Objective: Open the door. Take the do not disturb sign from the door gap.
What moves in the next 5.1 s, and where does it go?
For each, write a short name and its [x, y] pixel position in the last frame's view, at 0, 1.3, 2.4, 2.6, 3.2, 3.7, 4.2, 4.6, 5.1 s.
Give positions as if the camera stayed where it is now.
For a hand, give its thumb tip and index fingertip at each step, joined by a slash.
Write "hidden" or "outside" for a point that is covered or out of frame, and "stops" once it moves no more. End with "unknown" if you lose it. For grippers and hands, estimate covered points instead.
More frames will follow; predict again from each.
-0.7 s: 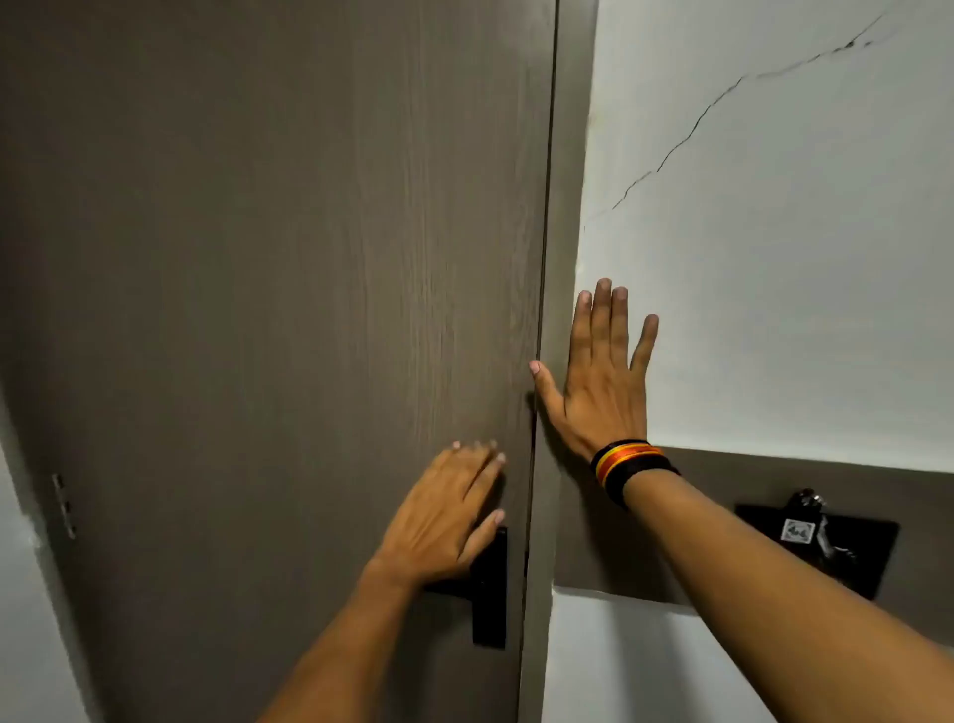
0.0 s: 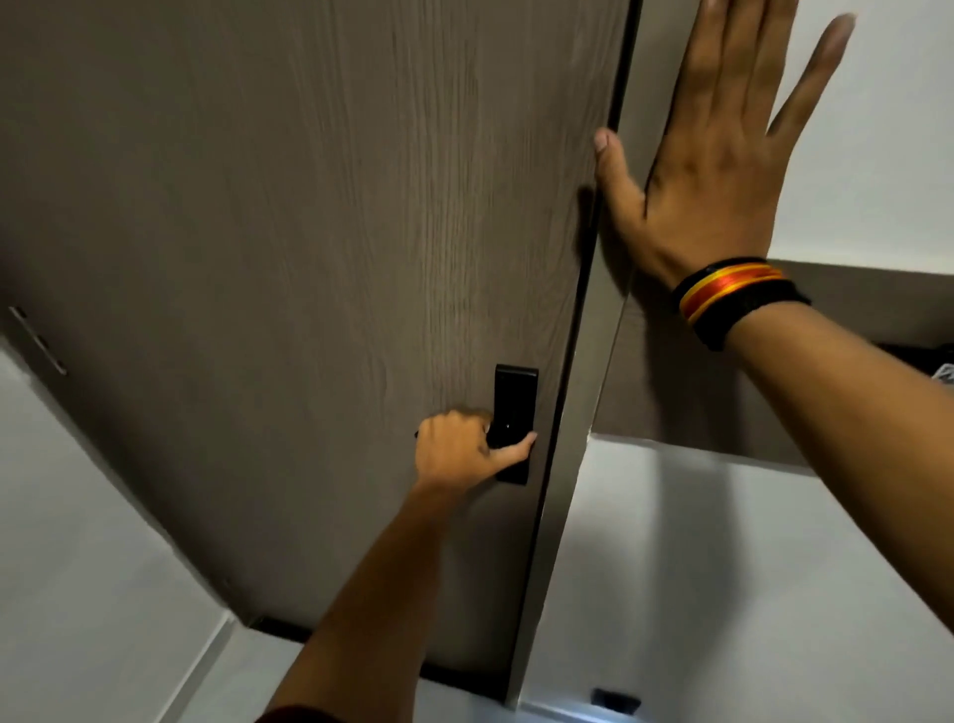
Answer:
brown wooden door with black handle: [328, 283] [304, 292] [118, 472] [69, 503] [32, 530] [44, 533] [65, 500] [102, 461] [173, 416]
white do not disturb sign: hidden hidden outside outside outside outside [291, 685] [317, 557] [445, 490]
left hand: [531, 433]/[473, 452] [497, 522]/[467, 563] outside outside outside outside outside outside outside
right hand: [610, 111]/outside [670, 150]/[722, 33] outside outside outside outside [278, 663]/[298, 680] [303, 558]/[311, 567] [437, 434]/[458, 461]

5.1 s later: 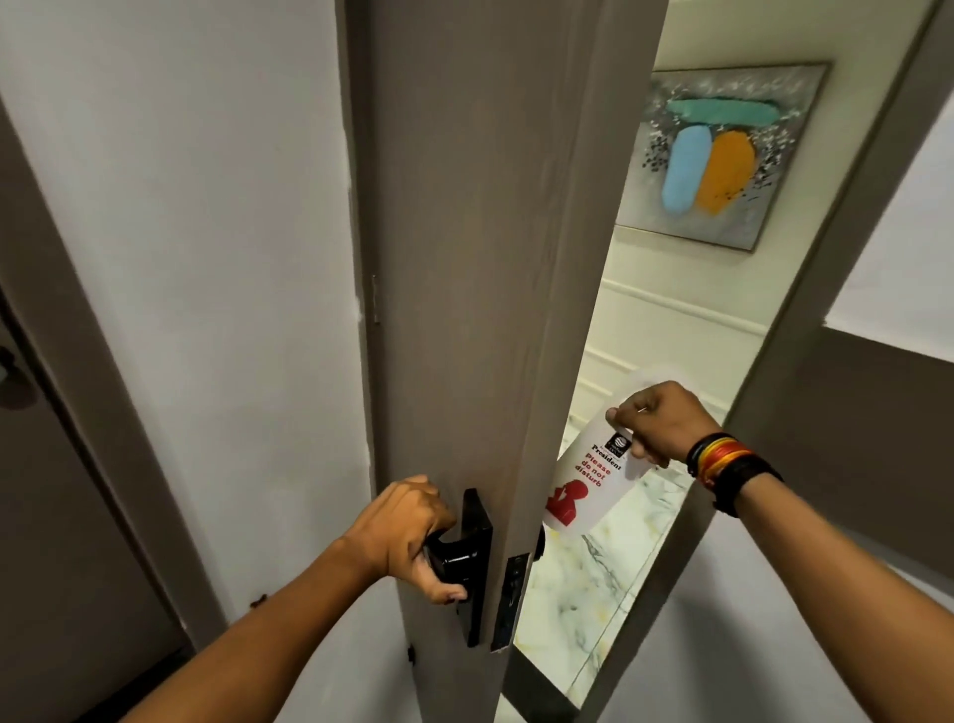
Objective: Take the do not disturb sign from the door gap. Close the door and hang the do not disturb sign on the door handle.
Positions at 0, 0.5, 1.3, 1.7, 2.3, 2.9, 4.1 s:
brown wooden door with black handle: [477, 343] [527, 321] [557, 324] [558, 320] [563, 319] [561, 323] [564, 328]
white do not disturb sign: [607, 455] [754, 434] [856, 459] [858, 457] [855, 453] [853, 458] [921, 575]
left hand: [473, 574]/[420, 534] [563, 549]/[500, 515] [664, 476]/[616, 493] [674, 466]/[624, 482] [682, 458]/[630, 474] [680, 464]/[615, 451] [865, 548]/[882, 570]
right hand: [614, 414]/[623, 439] [751, 390]/[759, 416] [849, 412]/[865, 441] [842, 414]/[859, 438] [838, 410]/[853, 432] [835, 414]/[854, 439] outside

